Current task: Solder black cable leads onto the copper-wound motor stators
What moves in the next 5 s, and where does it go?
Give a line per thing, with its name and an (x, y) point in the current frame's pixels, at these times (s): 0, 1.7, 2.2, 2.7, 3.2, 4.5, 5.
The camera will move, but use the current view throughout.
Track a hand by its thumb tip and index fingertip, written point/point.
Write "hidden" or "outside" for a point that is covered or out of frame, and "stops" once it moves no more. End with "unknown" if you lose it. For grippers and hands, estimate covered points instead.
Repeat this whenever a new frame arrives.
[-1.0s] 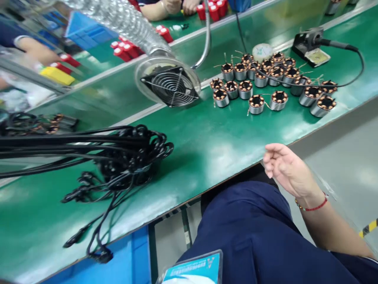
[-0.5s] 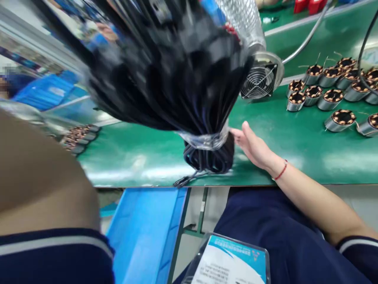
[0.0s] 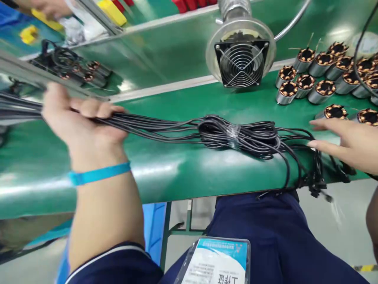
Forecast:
bundle of black cables: (219, 133) (203, 136) (194, 139) (191, 142) (209, 147) (212, 167) (205, 169)
clear plastic wrap: (234, 136) (152, 141) (138, 144) (133, 149) (225, 151) hidden hidden
left hand: (48, 79)/(74, 96) (145, 113)/(139, 117) (134, 111)/(127, 115) (132, 111)/(125, 115) (129, 108)/(125, 115) (113, 104)/(107, 111) (85, 103)/(89, 124)
right hand: (310, 140)/(307, 121) (234, 149)/(211, 131) (226, 143)/(221, 144) (222, 152)/(219, 154) (231, 161)/(212, 125) unknown

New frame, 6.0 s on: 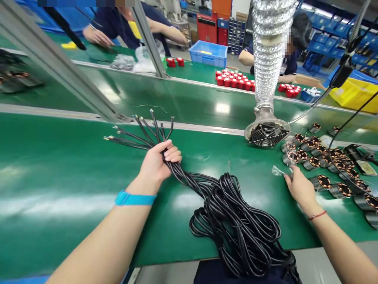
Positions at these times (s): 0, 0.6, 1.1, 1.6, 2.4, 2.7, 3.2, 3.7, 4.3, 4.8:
bundle of black cables: (227, 207) (226, 205) (226, 202) (224, 204) (217, 201) (220, 200) stops
clear plastic wrap: (279, 170) (275, 152) (274, 148) (218, 97) (166, 103) stops
left hand: (171, 141)/(164, 151) (174, 146)/(165, 151) (175, 145)/(165, 152) (174, 144)/(164, 153) (187, 150)/(187, 144) (187, 155)/(189, 144) (190, 157)/(189, 145) (193, 157)/(191, 153) (194, 154)/(191, 149) (192, 155)/(182, 160)
right hand: (287, 174)/(290, 169) (288, 157)/(287, 145) (284, 150)/(283, 154) (228, 106)/(226, 99) (195, 169)/(199, 166) (204, 162)/(204, 157) (203, 162)/(206, 157) (205, 155)/(213, 149) (199, 156)/(206, 151) (197, 174)/(201, 173)

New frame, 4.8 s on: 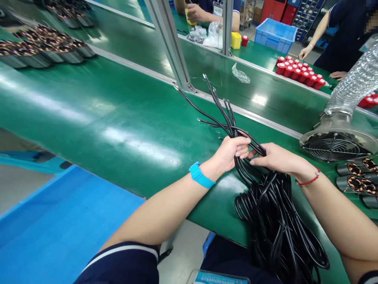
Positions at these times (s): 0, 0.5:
bundle of black cables: (270, 199) (270, 210)
left hand: (251, 141)/(243, 143) (252, 143)/(252, 142)

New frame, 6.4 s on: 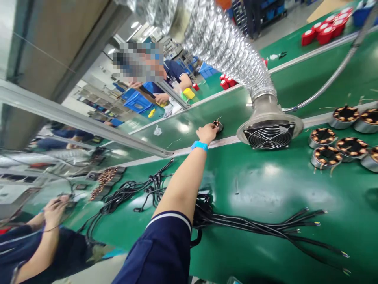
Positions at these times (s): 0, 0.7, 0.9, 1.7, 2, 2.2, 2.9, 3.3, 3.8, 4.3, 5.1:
copper-wound motor stator: (217, 126) (289, 174) (358, 185) (282, 186) (282, 185) (282, 187) (288, 184) (291, 179) (286, 181) (377, 176) (344, 176)
left hand: (220, 130)/(216, 127) (286, 185)/(286, 173) (343, 202)/(344, 164) (264, 177)/(269, 165) (267, 184)/(268, 191) (273, 179)/(272, 185) (277, 184)/(271, 186) (282, 193)/(276, 194) (284, 187)/(280, 192) (279, 187)/(279, 181) (282, 204)/(287, 204)

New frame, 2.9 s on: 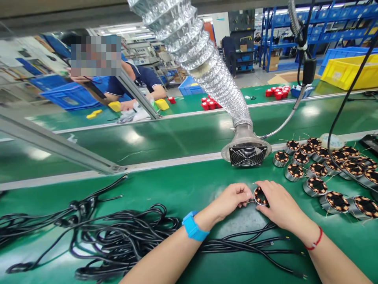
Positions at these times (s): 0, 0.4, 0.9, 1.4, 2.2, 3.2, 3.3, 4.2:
copper-wound motor stator: (261, 196) (263, 192) (260, 193) (312, 185) (296, 187) (267, 207) (263, 211) (261, 211)
left hand: (254, 195)/(249, 198) (259, 202)/(253, 205) (260, 196)/(256, 203) (256, 198)/(255, 194) (258, 214)/(261, 214) (255, 205)/(255, 210) (259, 208)/(255, 211) (255, 192)/(254, 200)
right hand: (260, 205)/(254, 187) (262, 200)/(259, 183) (261, 197)/(254, 184) (312, 178)/(316, 176) (291, 196)/(290, 197) (269, 217)/(259, 186) (267, 219)/(255, 192) (261, 221)/(253, 204)

